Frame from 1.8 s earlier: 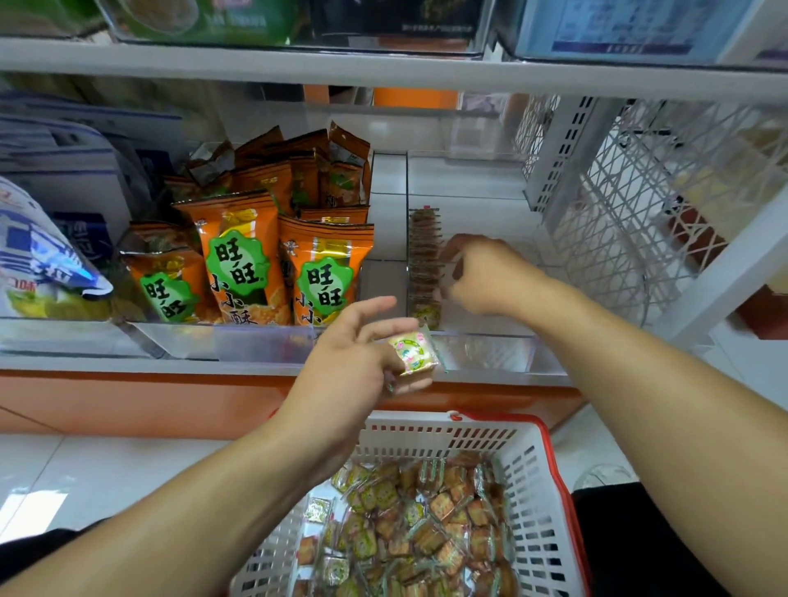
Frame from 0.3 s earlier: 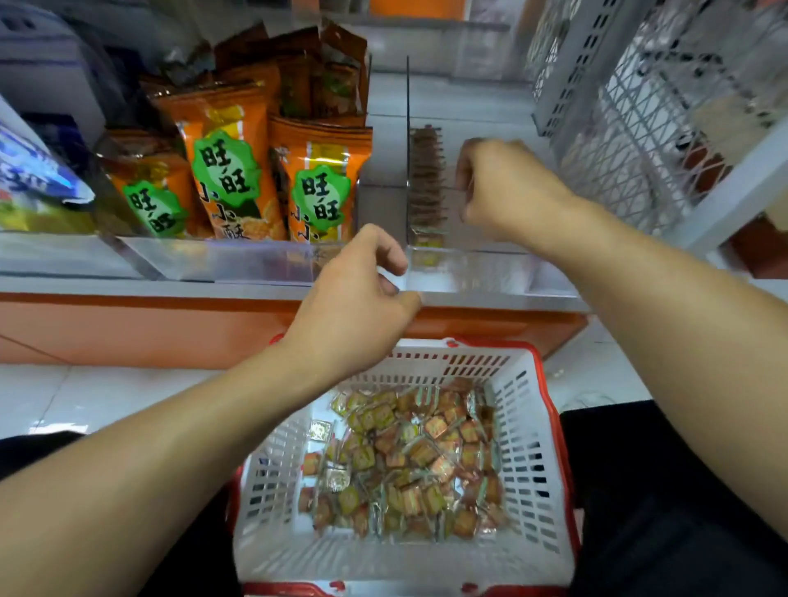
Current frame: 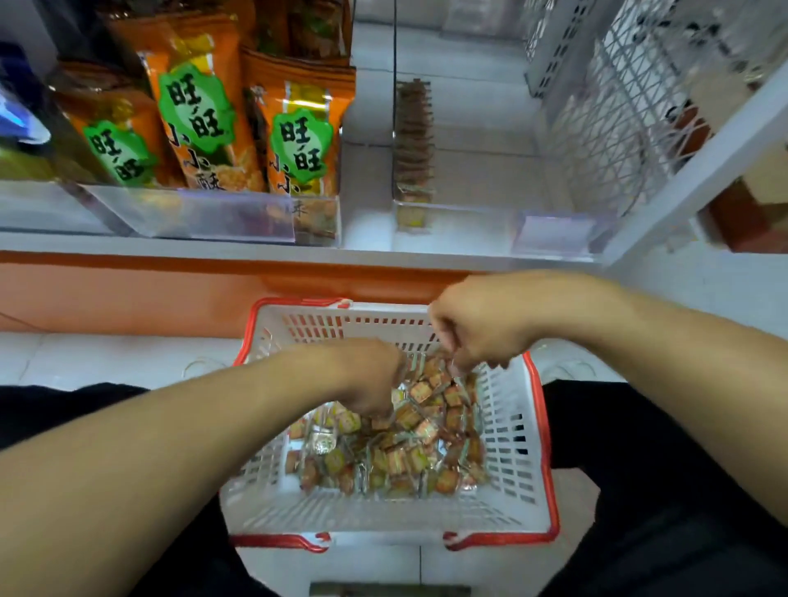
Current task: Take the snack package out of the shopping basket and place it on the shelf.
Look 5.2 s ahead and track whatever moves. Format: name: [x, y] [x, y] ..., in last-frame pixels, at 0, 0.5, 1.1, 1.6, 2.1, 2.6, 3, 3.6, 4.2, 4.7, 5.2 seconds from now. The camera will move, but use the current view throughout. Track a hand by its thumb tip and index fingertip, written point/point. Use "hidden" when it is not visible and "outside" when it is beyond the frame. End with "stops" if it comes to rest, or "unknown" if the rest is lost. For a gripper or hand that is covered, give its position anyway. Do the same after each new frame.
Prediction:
bunch of small wrapped snacks: hidden hidden hidden [450, 341] [436, 218] [449, 195] [443, 217] [434, 196] [422, 223] [423, 217] [420, 215]
small green-label snack packet: hidden hidden hidden [408, 332] [393, 227] [392, 226] [382, 248] [372, 232] [376, 242] [380, 240] [380, 229]
left hand: [391, 408]/[392, 382] [399, 431]/[397, 390] [401, 416]/[416, 415] [416, 315]/[439, 325] [451, 234]/[447, 223] [426, 246]/[429, 221] [417, 199]/[419, 220] [373, 202]/[384, 192] [382, 213]/[392, 200] [387, 214]/[396, 200] [395, 208]/[395, 188]
right hand: [449, 373]/[455, 355] [465, 438]/[449, 415] [458, 422]/[445, 402] [443, 337]/[464, 325] [439, 207]/[416, 189] [461, 172]/[455, 193] [449, 236]/[422, 233] [427, 219]/[436, 189] [426, 234]/[442, 199] [442, 198]/[437, 176] [396, 177]/[412, 173]

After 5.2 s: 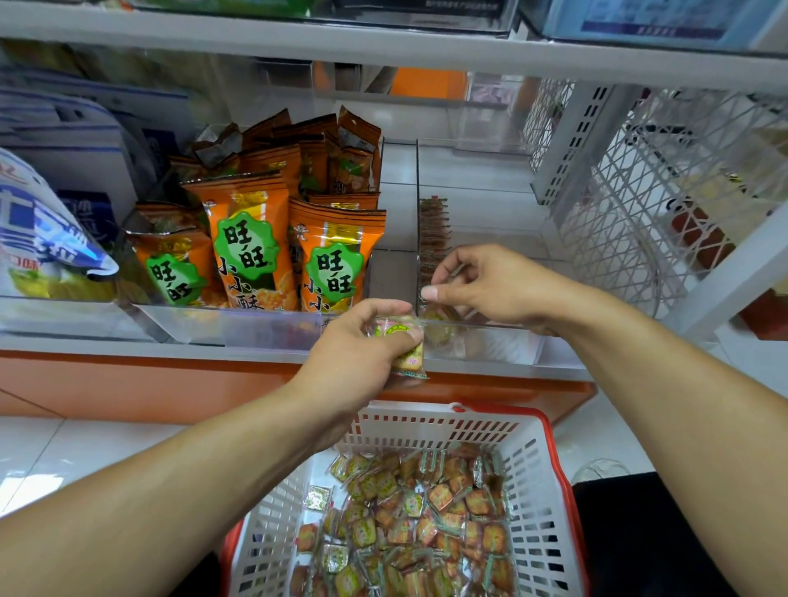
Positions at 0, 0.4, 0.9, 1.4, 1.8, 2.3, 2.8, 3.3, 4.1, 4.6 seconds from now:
small green-label snack packet: [405, 348] [408, 351] [414, 322] [443, 252] [448, 273] [437, 298] [436, 301] [438, 312] hidden hidden
small green-label snack packet: hidden hidden hidden [401, 339] [401, 340] [405, 343] [405, 338] [416, 346] [468, 242] [458, 228]
left hand: [420, 330]/[420, 309] [425, 331]/[421, 309] [424, 302]/[424, 304] [422, 320]/[426, 319] [424, 334]/[427, 323] [427, 336]/[429, 326] [427, 333]/[421, 314] [401, 340]/[422, 316] [464, 321]/[462, 265] [476, 328]/[474, 254]
right hand: [420, 295]/[434, 290] [430, 312]/[425, 309] [411, 365]/[418, 318] [467, 248]/[472, 248] [457, 258]/[461, 258] [430, 293]/[427, 292] [424, 281]/[444, 286] [421, 296]/[451, 306] [478, 250]/[488, 233] [453, 223]/[470, 209]

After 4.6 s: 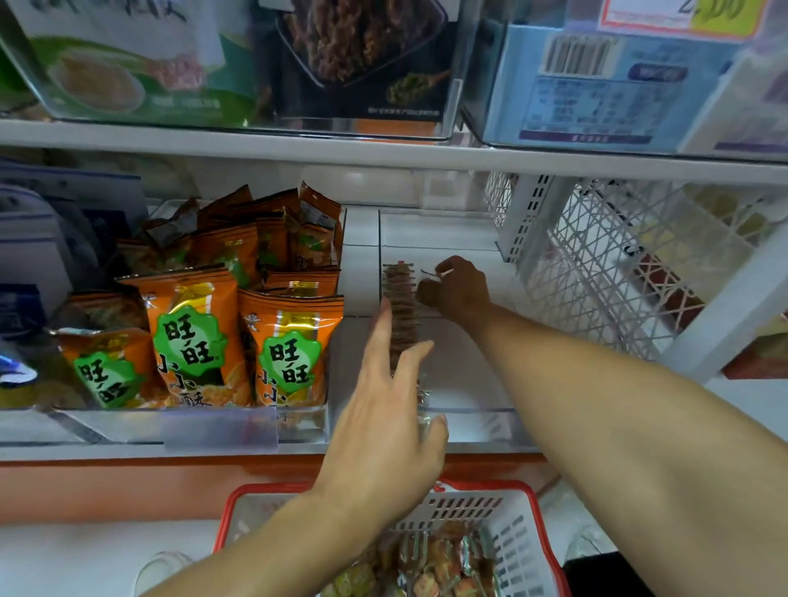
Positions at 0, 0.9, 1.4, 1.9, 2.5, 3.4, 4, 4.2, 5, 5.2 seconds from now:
bunch of small wrapped snacks: hidden hidden hidden hidden outside [439, 397] [425, 409] [430, 408] [432, 408] [436, 412]
bunch of small wrapped snacks: hidden hidden hidden hidden hidden [366, 417] [339, 402] [347, 409] [334, 388] [337, 391]
left hand: [446, 414]/[438, 337] [441, 433]/[442, 359] outside outside outside [387, 387]/[412, 392] [393, 421]/[379, 387] [372, 383]/[393, 390] [387, 404]/[365, 379] [391, 406]/[369, 379]
right hand: [421, 288]/[437, 272] [452, 281]/[441, 267] [389, 523]/[381, 527] outside outside [431, 403]/[428, 375] [429, 408]/[413, 395] [415, 438]/[436, 403] [456, 431]/[446, 383] [462, 427]/[442, 382]

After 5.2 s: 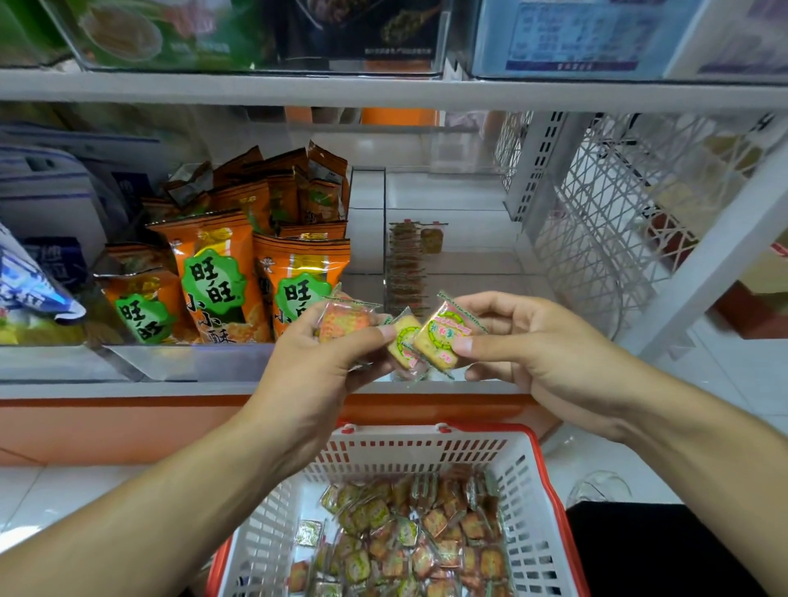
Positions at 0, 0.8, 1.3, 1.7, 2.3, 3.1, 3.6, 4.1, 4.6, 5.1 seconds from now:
bunch of small wrapped snacks: [433, 338] [441, 332] [436, 347] [443, 325] [428, 311] [464, 279] [437, 255] [433, 252] [423, 240] [423, 240]
bunch of small wrapped snacks: [345, 321] [361, 325] [354, 320] [352, 317] [349, 303] [373, 296] [396, 300] [389, 306] [367, 319] [405, 313]
left hand: [393, 332]/[374, 314] [407, 324]/[394, 316] [398, 321]/[388, 311] [396, 307]/[386, 302] [396, 315]/[371, 293] [423, 296]/[379, 261] [444, 305]/[391, 255] [428, 303]/[391, 272] [335, 271]/[396, 297] [372, 288]/[409, 308]
right hand: [456, 348]/[440, 314] [451, 355]/[434, 334] [450, 349]/[424, 336] [450, 333]/[435, 316] [446, 324]/[430, 320] [463, 282]/[458, 259] [436, 262]/[438, 260] [436, 252]/[449, 228] [361, 355]/[362, 281] [424, 332]/[421, 282]

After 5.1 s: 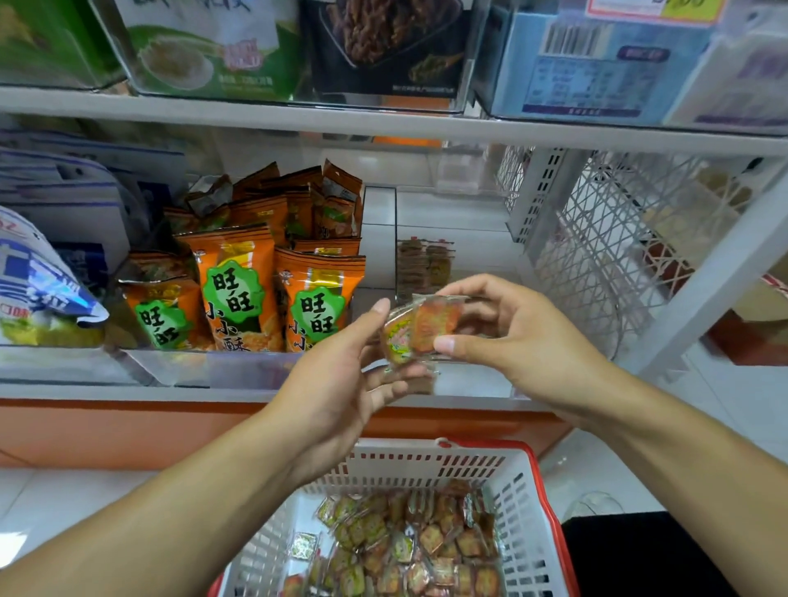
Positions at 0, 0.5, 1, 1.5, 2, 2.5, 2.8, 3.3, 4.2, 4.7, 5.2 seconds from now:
bunch of small wrapped snacks: [419, 329] [414, 337] [411, 332] [462, 287] [446, 275] [443, 283] stops
bunch of small wrapped snacks: hidden hidden hidden hidden hidden hidden hidden hidden hidden outside [424, 473]
left hand: [387, 304]/[422, 324] [402, 317]/[423, 313] [375, 309]/[409, 320] [396, 317]/[393, 311] [440, 349]/[409, 283] [435, 366]/[412, 295] [403, 412]/[378, 406] outside outside outside [411, 509]/[424, 498]
right hand: [436, 348]/[434, 300] [451, 337]/[414, 332] [422, 350]/[419, 311] [451, 307]/[462, 277] [451, 288]/[451, 272] [444, 280]/[461, 256] [453, 253]/[437, 246] outside outside outside [430, 491]/[416, 450]

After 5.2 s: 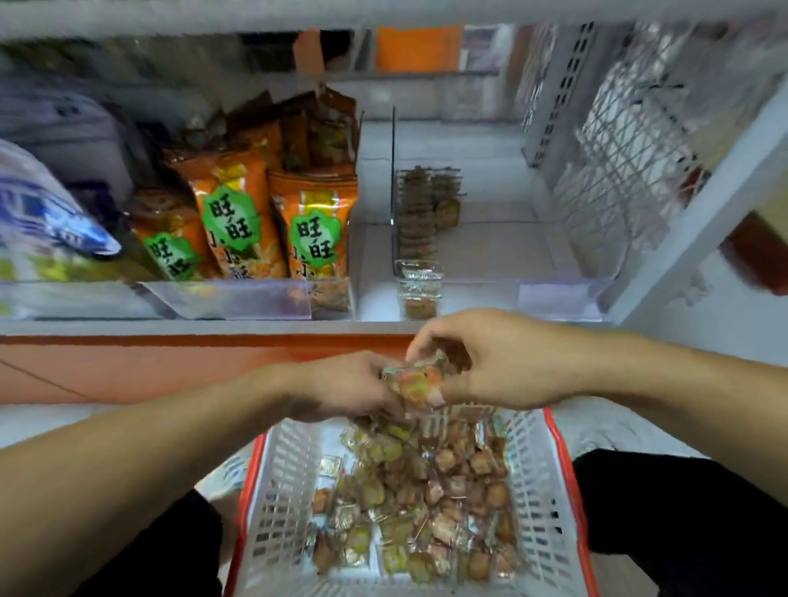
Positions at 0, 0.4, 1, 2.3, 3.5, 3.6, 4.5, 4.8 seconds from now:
bunch of small wrapped snacks: [420, 382] [454, 259] [448, 315] [469, 255] [464, 219] [455, 213] hidden hidden
small green-label snack packet: hidden hidden hidden [392, 258] [413, 224] [413, 226] [398, 234] [443, 194]
bunch of small wrapped snacks: [389, 412] [394, 298] [402, 318] [400, 312] [430, 271] [428, 271] [408, 284] [394, 274]
left hand: [412, 418]/[424, 408] [423, 301]/[427, 285] [427, 298]/[443, 314] [421, 284]/[421, 288] [436, 239]/[366, 168] [437, 238]/[367, 181] [426, 241]/[391, 197] [374, 228]/[401, 232]
right hand: [425, 396]/[413, 363] [445, 276]/[446, 272] [455, 320]/[431, 300] [462, 278]/[456, 258] [457, 233]/[466, 226] [461, 229]/[462, 212] [404, 237]/[394, 227] [459, 188]/[454, 176]

